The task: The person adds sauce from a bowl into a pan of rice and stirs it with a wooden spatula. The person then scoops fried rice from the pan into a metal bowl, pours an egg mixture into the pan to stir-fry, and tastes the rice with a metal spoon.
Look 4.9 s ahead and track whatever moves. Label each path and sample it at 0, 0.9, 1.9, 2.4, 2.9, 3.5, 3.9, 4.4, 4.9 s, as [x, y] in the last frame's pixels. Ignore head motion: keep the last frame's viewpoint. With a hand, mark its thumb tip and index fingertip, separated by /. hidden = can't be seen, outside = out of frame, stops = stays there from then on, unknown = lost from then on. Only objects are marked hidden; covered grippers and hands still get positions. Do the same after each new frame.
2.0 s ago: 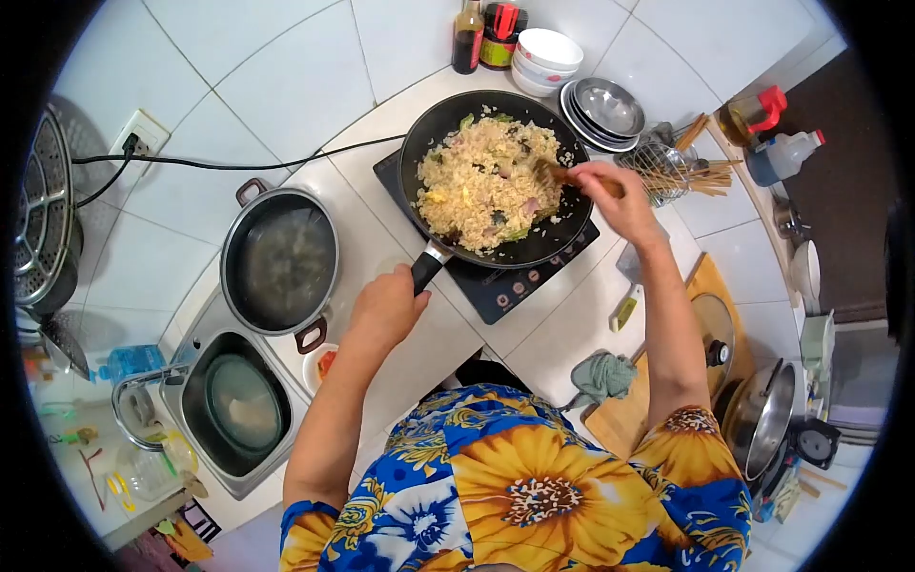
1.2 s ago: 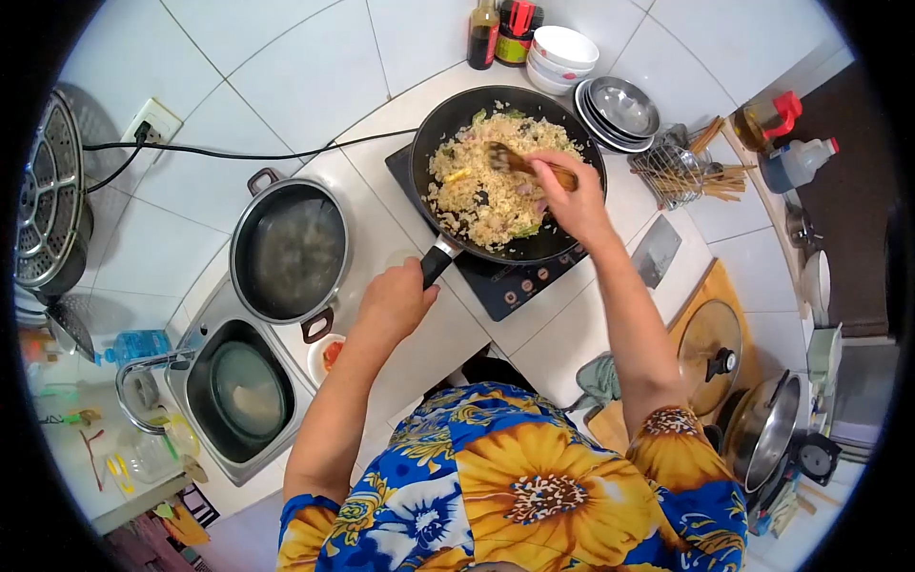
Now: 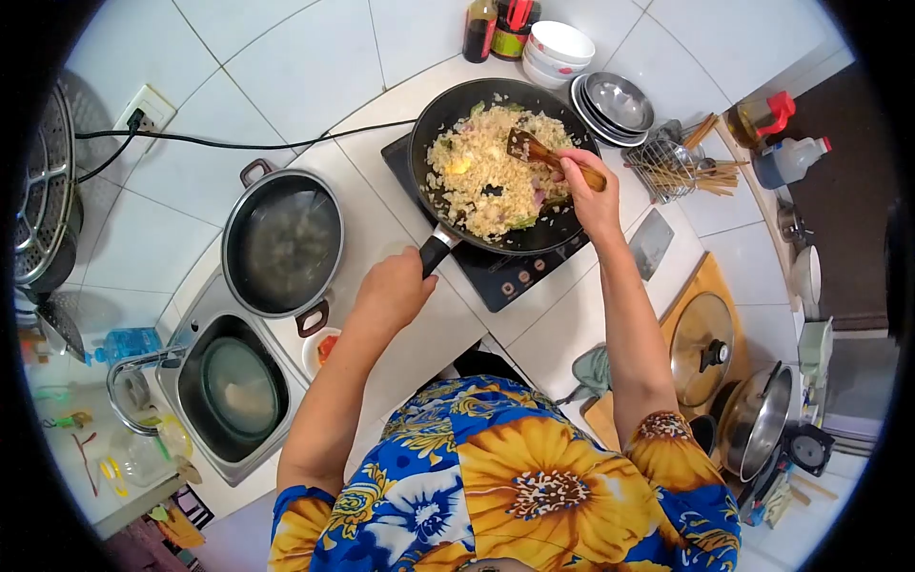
wooden spatula: [555, 159] [554, 152] [572, 149] [522, 181] [526, 177] [512, 161] [560, 179] [546, 169] [578, 148]
right hand: [565, 159]/[559, 154] [573, 140]/[563, 141] [593, 139]/[582, 138] [533, 177]/[524, 174] [546, 168]/[535, 167] [547, 155]/[530, 156] [572, 173]/[563, 173] [570, 156]/[554, 158] [624, 139]/[598, 139]

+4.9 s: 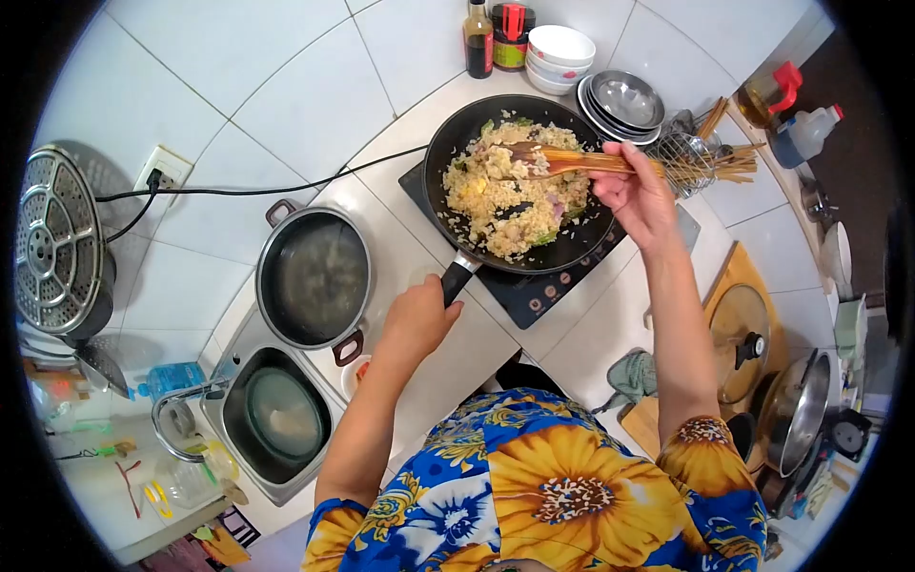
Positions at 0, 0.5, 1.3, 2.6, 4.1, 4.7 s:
wooden spatula: [583, 162] [675, 356] [627, 144] [614, 198] stops
shallow metal bowl: [626, 100] [626, 100] [626, 100] [626, 100] [629, 99] [665, 224]
left hand: [458, 307]/[435, 295] [459, 305]/[435, 294] [462, 307]/[438, 288] [459, 285]/[436, 301] [444, 283]/[421, 262] [629, 258]/[590, 204]
right hand: [629, 145]/[603, 148] [759, 180]/[712, 222] [641, 118]/[635, 130] [669, 372]/[662, 365] [658, 118]/[655, 128] [722, 249]/[719, 273]

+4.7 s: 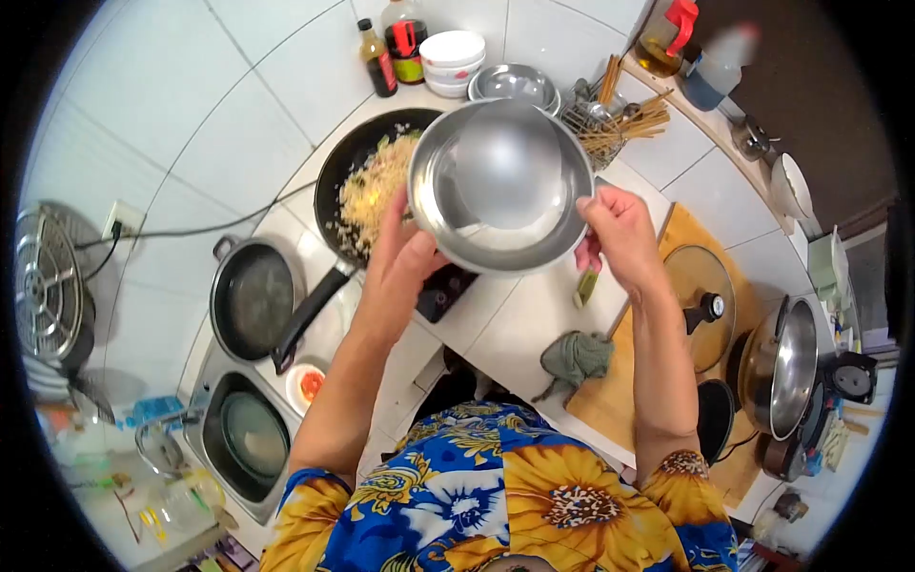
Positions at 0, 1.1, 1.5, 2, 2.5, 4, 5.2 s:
wooden spatula: [494, 182] [494, 182] [494, 182] [494, 182] [494, 182] [494, 182] [454, 163]
shallow metal bowl: [500, 186] [189, 475] [290, 467] [305, 464] [438, 400] [515, 309] [515, 309]
gray-green cloth: [576, 357] [504, 383] [256, 422] [295, 425] [528, 453] [573, 388] [573, 388]
left hand: [426, 223]/[415, 186] [180, 488]/[153, 486] [248, 463]/[238, 428] [269, 466]/[251, 427] [396, 397]/[369, 361] [297, 348]/[281, 324] [358, 311]/[354, 315]
right hand: [583, 197]/[586, 223] [516, 387]/[510, 366] [273, 433]/[257, 428] [310, 437]/[295, 434] [535, 448]/[534, 436] [517, 223]/[522, 192] [440, 159]/[438, 155]

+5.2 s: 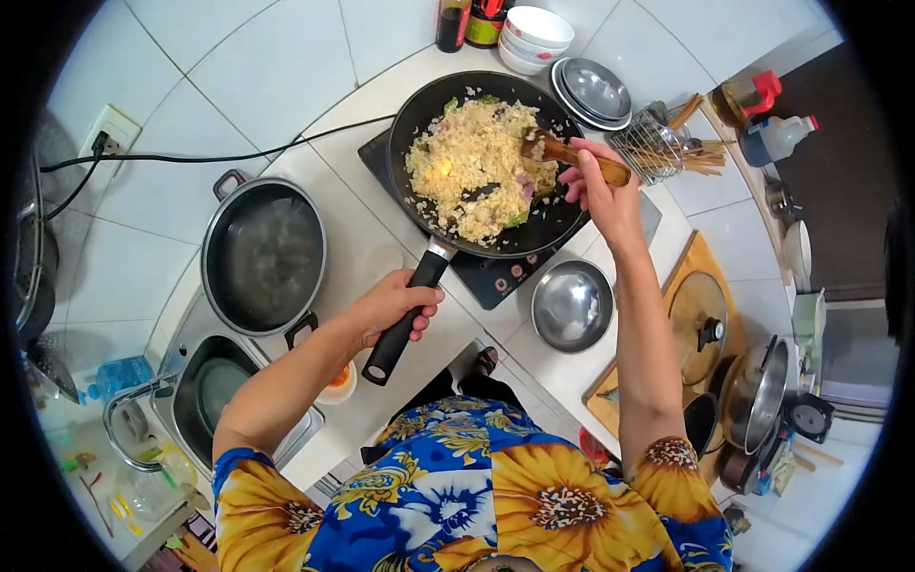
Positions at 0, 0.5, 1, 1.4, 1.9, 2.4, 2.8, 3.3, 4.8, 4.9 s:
black frying pan of fried rice: [488, 164] [492, 163] [491, 162] [491, 163] [492, 162] [493, 163] [498, 161] [496, 159] [503, 168] [511, 172]
wooden spatula: [573, 154] [559, 205] [516, 199] [488, 156] [550, 142] [502, 193] [498, 126] [504, 108] [543, 166] [532, 172]
left hand: [444, 294]/[433, 297] [454, 286]/[454, 286] [457, 286]/[456, 288] [457, 286]/[457, 287] [462, 288]/[460, 286] [464, 292]/[455, 295] [468, 298]/[459, 298] [478, 298]/[466, 299] [498, 312]/[490, 313] [501, 318]/[493, 319]
right hand: [583, 152]/[571, 144] [568, 194]/[553, 195] [517, 195]/[502, 196] [503, 144]/[487, 143] [561, 142]/[549, 133] [513, 188]/[507, 190] [502, 129]/[501, 129] [509, 104]/[502, 106] [566, 163]/[549, 166] [544, 171]/[532, 176]

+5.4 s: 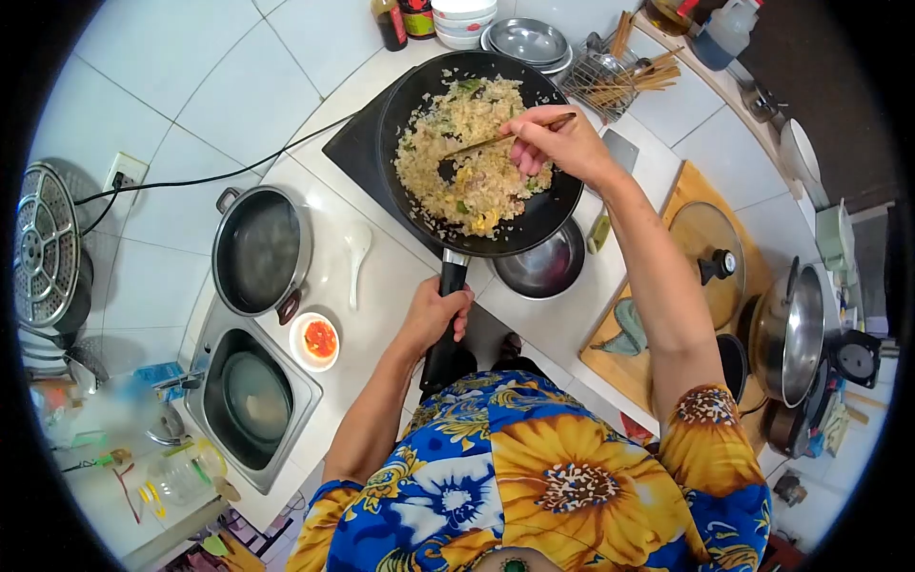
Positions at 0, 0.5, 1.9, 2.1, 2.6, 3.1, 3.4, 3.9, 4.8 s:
wooden spatula: [505, 137] [521, 153] [564, 209] [578, 181] [570, 202] [539, 199] [566, 214] [597, 199] [547, 169]
left hand: [472, 295]/[466, 296] [487, 313]/[481, 311] [483, 318]/[477, 314] [485, 318]/[481, 316] [487, 310]/[482, 308] [483, 308]/[476, 305] [478, 304]/[470, 302] stops
right hand: [516, 130]/[504, 142] [538, 140]/[525, 150] [574, 195]/[559, 204] [595, 168]/[576, 174] [578, 190]/[567, 200] [541, 190]/[531, 198] [570, 208]/[560, 216] [606, 195]/[594, 198] [551, 163]/[547, 173]

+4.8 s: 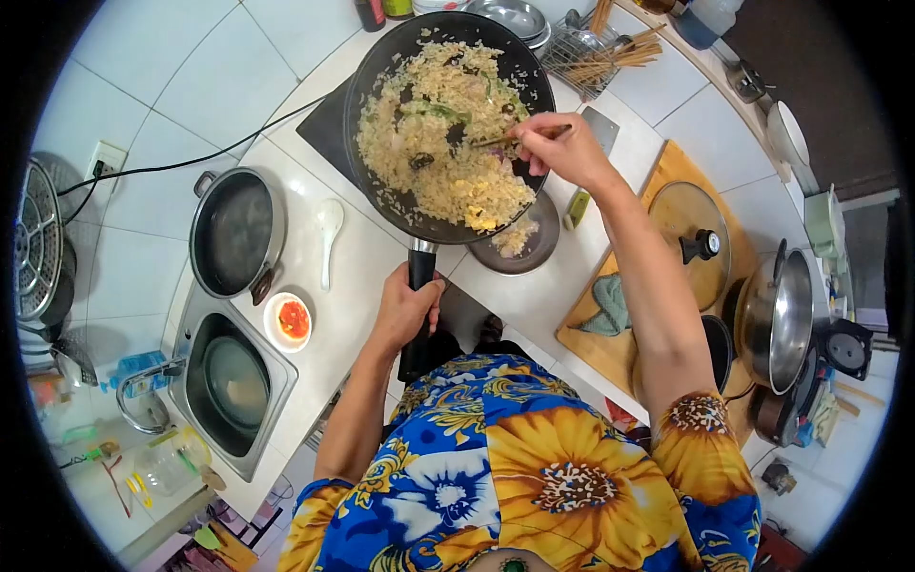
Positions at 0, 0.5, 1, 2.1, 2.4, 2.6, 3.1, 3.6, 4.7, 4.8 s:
black frying pan of fried rice: [449, 127] [448, 124] [443, 120] [453, 123] [454, 125] [451, 121] [453, 120] [457, 118] stops
wooden spatula: [515, 139] [544, 178] [501, 132] [530, 177] [554, 190] [528, 158] [494, 181] [557, 186] [473, 111] [477, 145]
left hand: [441, 283]/[435, 279] [438, 276]/[430, 274] [438, 273]/[430, 271] [438, 269]/[429, 267] [436, 270]/[428, 266] [435, 266]/[427, 262] [438, 267]/[431, 264] [437, 263]/[429, 262] [448, 270]/[439, 266] [449, 269]/[440, 267]
right hand: [518, 132]/[515, 143] [553, 169]/[545, 181] [515, 127]/[503, 130] [532, 173]/[525, 181] [558, 187]/[550, 193] [536, 157]/[524, 160] [505, 179]/[495, 183] [560, 189]/[552, 194] [479, 109]/[463, 106] [481, 149]/[468, 150]

